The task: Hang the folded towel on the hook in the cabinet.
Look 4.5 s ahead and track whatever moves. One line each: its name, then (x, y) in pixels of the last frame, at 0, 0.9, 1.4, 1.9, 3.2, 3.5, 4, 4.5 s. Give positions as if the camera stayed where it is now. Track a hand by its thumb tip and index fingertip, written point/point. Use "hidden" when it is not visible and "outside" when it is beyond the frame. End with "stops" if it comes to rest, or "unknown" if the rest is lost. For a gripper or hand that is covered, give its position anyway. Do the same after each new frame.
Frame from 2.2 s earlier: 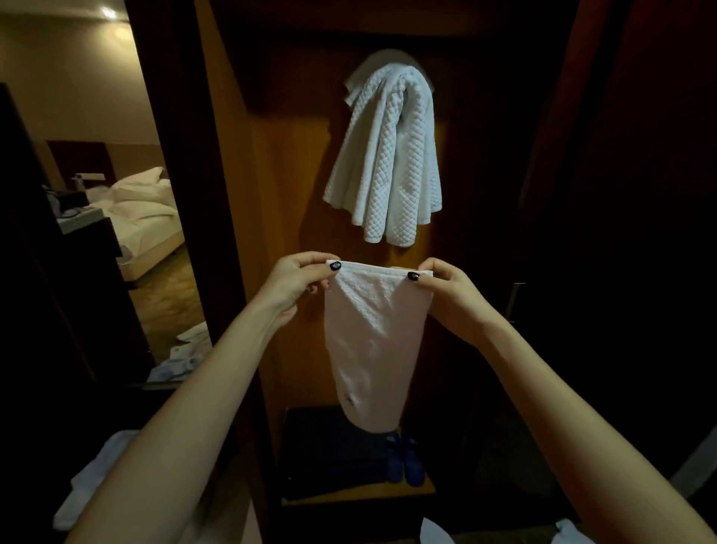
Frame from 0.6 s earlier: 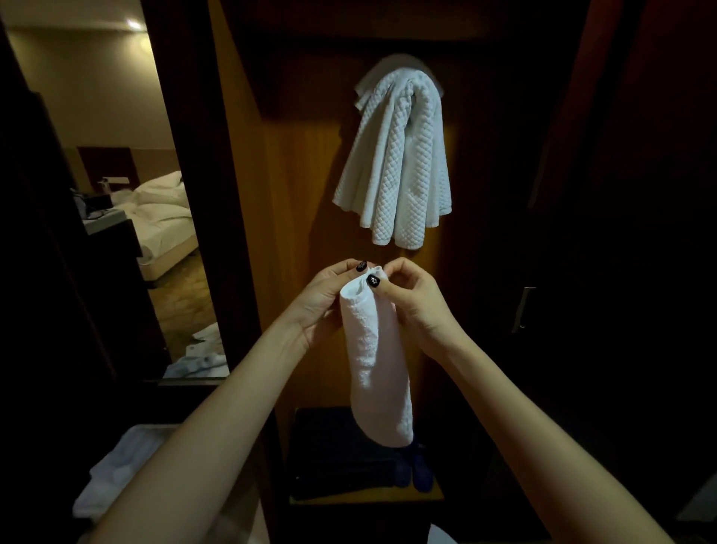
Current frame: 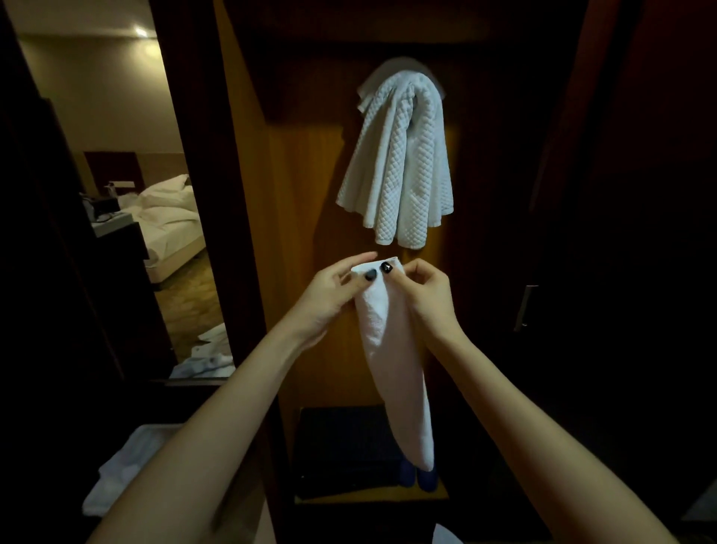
small white towel: (395, 359) (373, 350) (386, 334) (400, 315) (356, 295) (368, 297) (371, 303) (369, 293)
left hand: (374, 267)/(379, 255) (373, 264)/(371, 242) (372, 245)/(354, 198) (381, 254)/(395, 228) (342, 196)/(343, 199) (312, 197)/(319, 201) (299, 214)/(310, 220) (303, 204)/(324, 221)
right hand: (384, 265)/(393, 284) (386, 264)/(377, 266) (387, 262)/(399, 265) (404, 279)/(404, 291) (386, 350)/(382, 365) (408, 315)/(415, 328) (422, 315)/(424, 300) (411, 316)/(436, 350)

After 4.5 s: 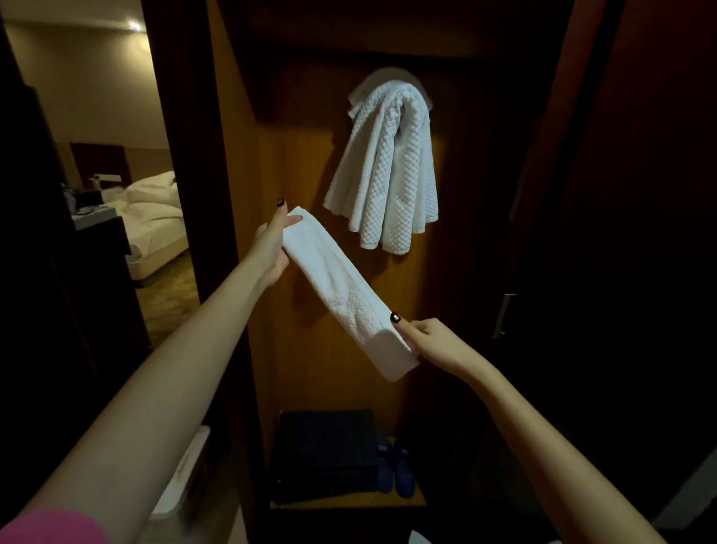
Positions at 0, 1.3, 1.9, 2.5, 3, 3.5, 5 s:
small white towel: (347, 294) (401, 186) (402, 75) (378, 67) (387, 67) (393, 64) (395, 69)
left hand: (286, 204)/(307, 222) (334, 175)/(336, 164) (340, 81)/(348, 68) (326, 71)/(330, 56) (345, 70)/(347, 56) (352, 71)/(353, 63) (364, 74)/(368, 89)
right hand: (387, 318)/(411, 353) (473, 202)/(462, 193) (460, 76)/(456, 69) (428, 70)/(425, 64) (444, 68)/(432, 65) (443, 71)/(431, 69) (426, 85)/(422, 95)

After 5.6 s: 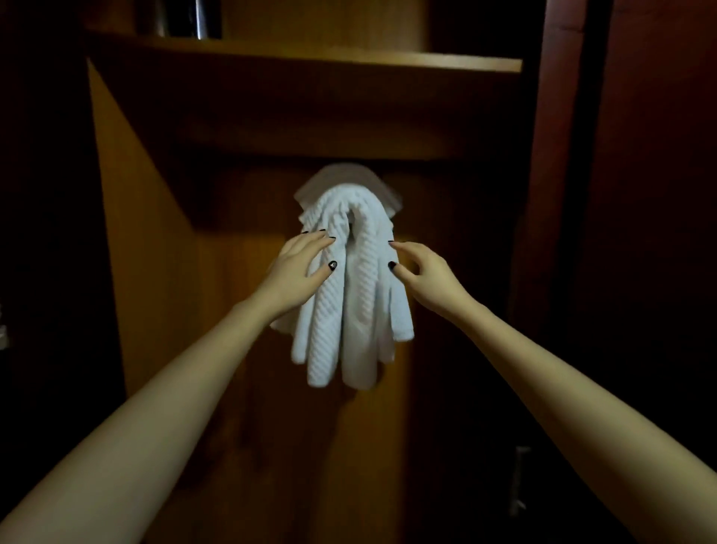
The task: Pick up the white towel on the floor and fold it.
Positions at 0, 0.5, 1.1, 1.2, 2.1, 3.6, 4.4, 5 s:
small white towel with red flower: hidden outside outside outside outside outside (391, 540) outside
left hand: (330, 262)/(330, 238) outside/(400, 519) outside outside outside (488, 543)/(484, 539) (406, 435)/(398, 436) (383, 436)/(373, 438)
right hand: (391, 264)/(390, 243) outside/(467, 534) outside outside outside outside (440, 495)/(440, 504) (431, 466)/(433, 480)

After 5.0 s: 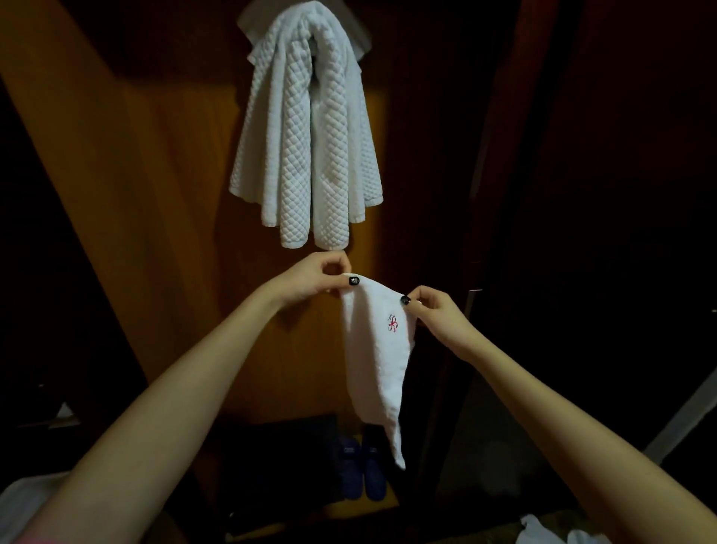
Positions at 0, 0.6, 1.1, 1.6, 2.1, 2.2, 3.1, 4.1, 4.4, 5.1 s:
small white towel with red flower: (379, 357) (367, 378) (348, 364) (354, 344) (348, 332) (348, 333) (362, 380) (362, 340) (347, 344) (380, 337)
left hand: (358, 279)/(350, 279) (367, 290)/(346, 286) (345, 291)/(325, 283) (330, 280)/(310, 276) (326, 252)/(306, 249) (325, 257)/(321, 243) (347, 320)/(348, 321) (352, 273)/(339, 272) (345, 263)/(333, 265) (344, 259)/(365, 250)
right hand: (401, 300)/(402, 310) (399, 316)/(401, 326) (383, 305)/(386, 316) (386, 280)/(391, 288) (388, 258)/(378, 255) (384, 255)/(375, 254) (379, 318)/(379, 313) (374, 264)/(372, 266) (360, 268)/(363, 271) (371, 256)/(369, 264)

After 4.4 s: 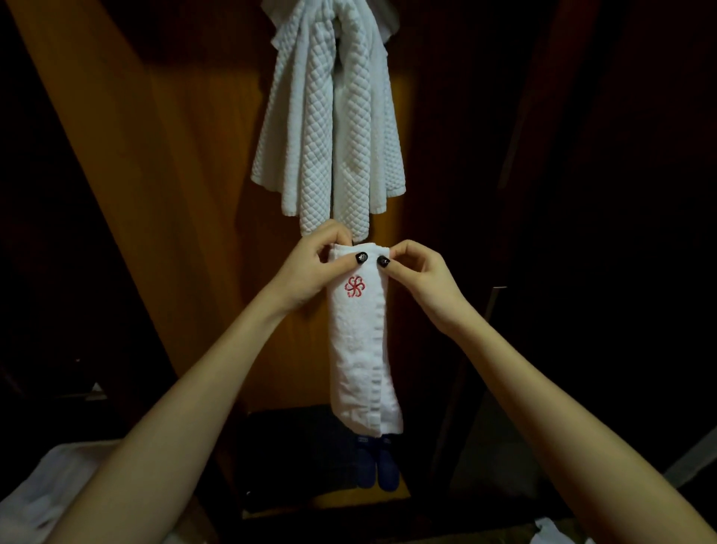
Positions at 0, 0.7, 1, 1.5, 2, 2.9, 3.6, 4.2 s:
small white towel with red flower: (362, 340) (396, 333) (385, 301) (386, 275) (393, 277) (398, 296) (383, 292) (373, 289)
left hand: (363, 256)/(350, 257) (361, 252)/(384, 244) (351, 219)/(368, 209) (361, 202)/(371, 190) (333, 216)/(342, 199) (320, 250)/(315, 236) (324, 230)/(321, 220) (313, 225)/(309, 214)
right hand: (378, 261)/(381, 265) (390, 249)/(388, 257) (389, 304)/(390, 303) (406, 345)/(411, 333) (455, 333)/(454, 331) (482, 311)/(487, 331) (458, 341)/(444, 322) (446, 337)/(454, 349)

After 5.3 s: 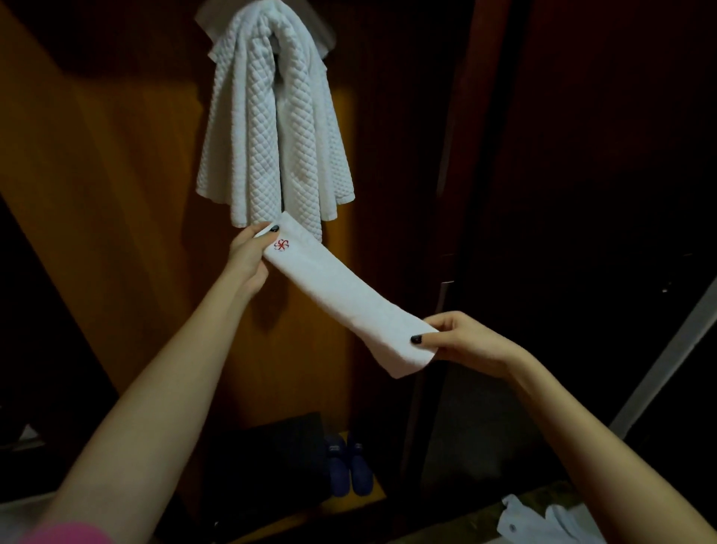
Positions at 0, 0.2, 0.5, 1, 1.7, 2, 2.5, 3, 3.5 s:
small white towel with red flower: (347, 298) (343, 303) (334, 290) (328, 281) (343, 273) (350, 266) (308, 143) (276, 4) outside
left hand: (277, 235)/(276, 225) (289, 225)/(286, 213) (280, 205)/(277, 196) (292, 185)/(298, 175) (260, 220)/(255, 208) (262, 234)/(260, 216) (196, 132)/(213, 112) outside outside
right hand: (409, 344)/(406, 349) (395, 370)/(392, 358) (376, 351)/(370, 359) (372, 346)/(371, 354) (418, 288)/(419, 314) (434, 262)/(432, 253) (398, 140)/(387, 129) outside outside

